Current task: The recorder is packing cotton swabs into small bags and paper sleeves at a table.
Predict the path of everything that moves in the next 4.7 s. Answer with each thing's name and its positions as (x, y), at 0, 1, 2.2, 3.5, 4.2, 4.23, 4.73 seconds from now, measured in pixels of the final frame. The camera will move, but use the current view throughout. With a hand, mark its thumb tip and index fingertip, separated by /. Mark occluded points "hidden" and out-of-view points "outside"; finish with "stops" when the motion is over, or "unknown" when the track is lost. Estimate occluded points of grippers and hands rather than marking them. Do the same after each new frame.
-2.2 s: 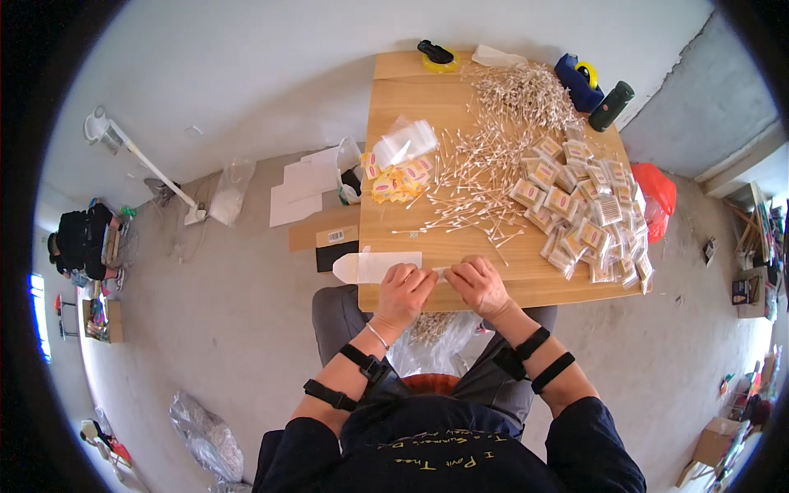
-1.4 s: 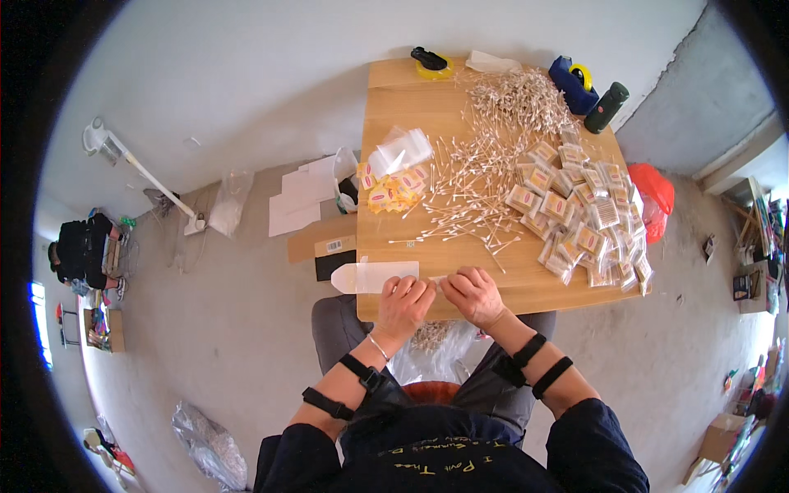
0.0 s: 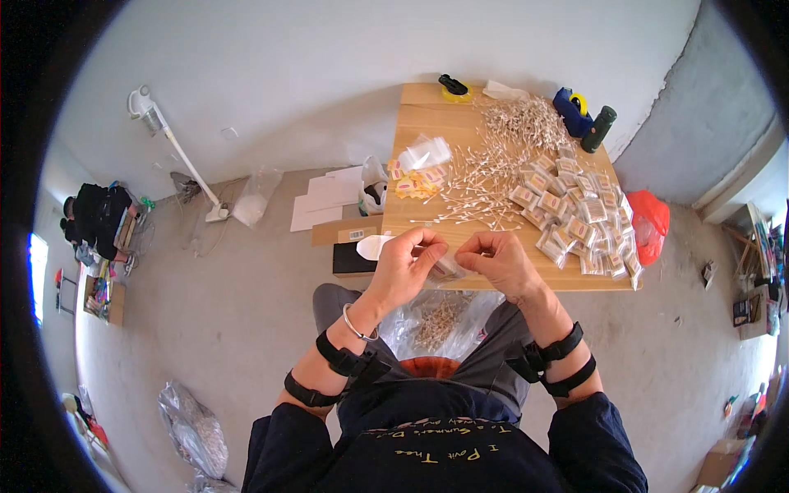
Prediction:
filled bag of cotton swabs: (448, 265) (446, 255) (452, 280) (459, 286) (451, 293) stops
left hand: (443, 249)/(440, 248) (422, 259)/(433, 241) (459, 292)/(451, 239) (455, 273)/(456, 269) (447, 286)/(447, 279) (444, 287)/(445, 280) (438, 287)/(439, 284)
right hand: (458, 259)/(457, 258) (470, 232)/(466, 238) (451, 261)/(436, 263) (465, 276)/(467, 270) (456, 289)/(459, 284) stops

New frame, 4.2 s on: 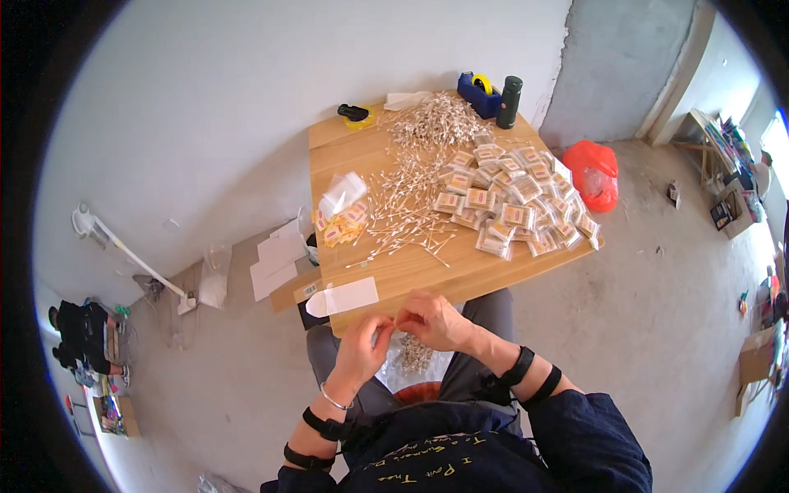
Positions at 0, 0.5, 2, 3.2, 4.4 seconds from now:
filled bag of cotton swabs: (402, 328) (402, 326) (528, 184) stops
empty clear zip bag: hidden hidden hidden (359, 190) (332, 303)
left hand: (389, 326)/(388, 320) (383, 329)/(383, 326) (390, 319)/(391, 315) (382, 321)/(382, 317) (343, 308)/(342, 303)
right hand: (401, 326)/(402, 321) (399, 331)/(399, 323) (505, 206)/(510, 202) (373, 184)/(379, 185) (347, 304)/(347, 304)

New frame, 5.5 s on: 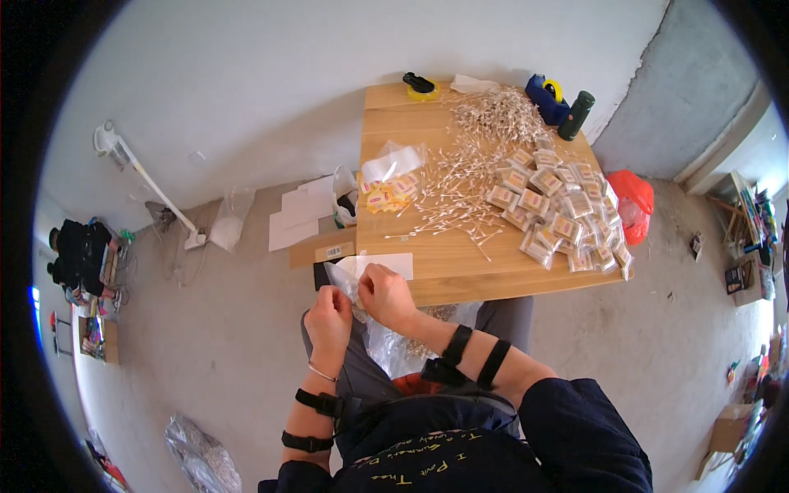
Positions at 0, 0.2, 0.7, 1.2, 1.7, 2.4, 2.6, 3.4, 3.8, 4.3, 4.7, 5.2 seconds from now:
empty clear zip bag: (345, 280) (335, 278) (319, 288) (315, 270) (324, 269) (332, 275) stops
bunch of cotton swabs: hidden hidden hidden hidden hidden hidden hidden hidden (431, 239) (431, 249) (408, 269) (402, 271)
left hand: (342, 293)/(339, 292) (342, 294)/(336, 293) (330, 305)/(324, 305) (339, 282)/(333, 285) (339, 284)/(342, 287) (358, 283)/(353, 282) (352, 280)/(347, 280) (403, 260)/(399, 234) (400, 271)/(401, 265) (398, 277)/(396, 258) (399, 276)/(391, 251) (399, 275)/(395, 250)
right hand: (361, 285)/(367, 282) (356, 288)/(360, 288) (345, 292)/(340, 288) (337, 263)/(333, 262) (352, 265)/(349, 264) (355, 261)/(343, 251) (357, 262)/(346, 252) (456, 247)/(469, 223) (429, 265)/(426, 243) (444, 257)/(438, 240) (418, 267)/(420, 250) (427, 244)/(423, 231)

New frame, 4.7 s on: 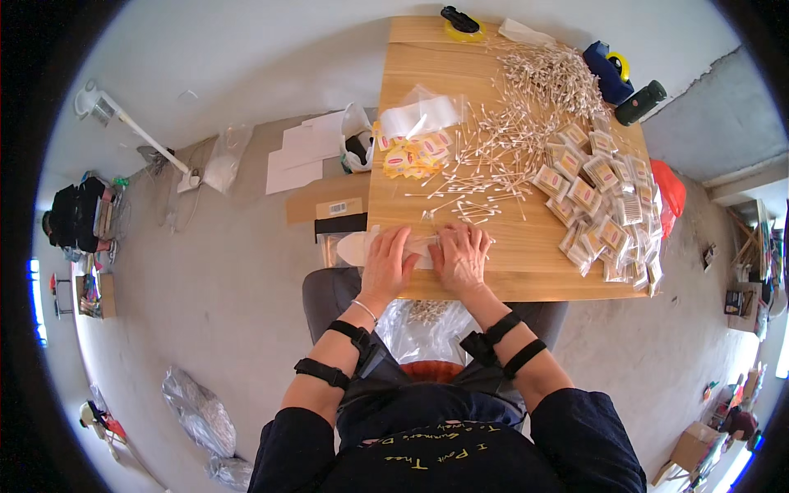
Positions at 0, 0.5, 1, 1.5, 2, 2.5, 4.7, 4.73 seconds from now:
left hand: (413, 255)/(407, 227) (413, 254)/(412, 225) (414, 255)/(409, 224) (417, 256)/(417, 242) (416, 254)/(404, 223) (418, 257)/(416, 236) (403, 250)/(393, 223) (405, 251)/(396, 224)
right hand: (436, 247)/(442, 227) (450, 219)/(447, 203) (437, 252)/(431, 236) (464, 233)/(466, 225) (447, 245)/(445, 232) (469, 239)/(468, 224) (449, 251)/(461, 223) (450, 249)/(460, 222)

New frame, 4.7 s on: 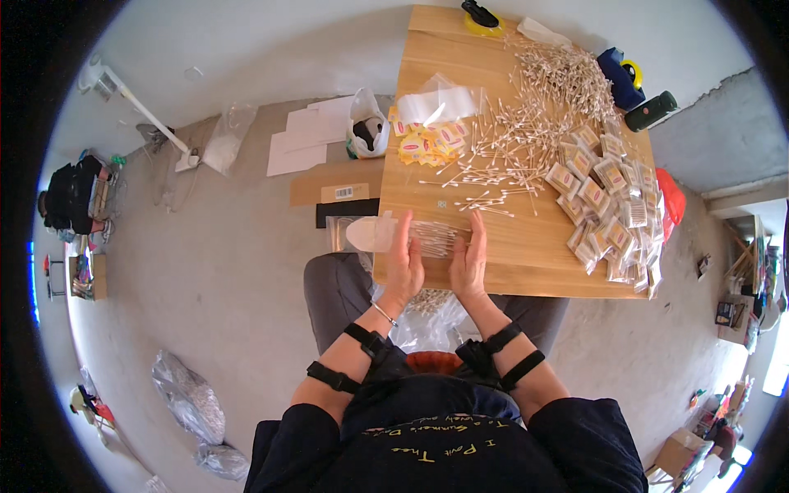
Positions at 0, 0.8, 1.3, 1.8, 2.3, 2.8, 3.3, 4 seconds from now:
bunch of cotton swabs: (433, 239) (428, 237) (418, 239) stops
left hand: (417, 238)/(409, 211) (406, 230)/(405, 207) (397, 230)/(398, 206) (399, 232)/(400, 208) (391, 229)/(395, 206) (394, 228)/(401, 204) (383, 225)/(393, 200) (387, 222)/(400, 201)
right hand: (461, 239)/(473, 213) (455, 231)/(460, 207) (430, 237)/(424, 216) (413, 256)/(426, 221) (418, 250)/(429, 214) (435, 240)/(454, 205) (425, 252)/(442, 209) (418, 261)/(435, 220)

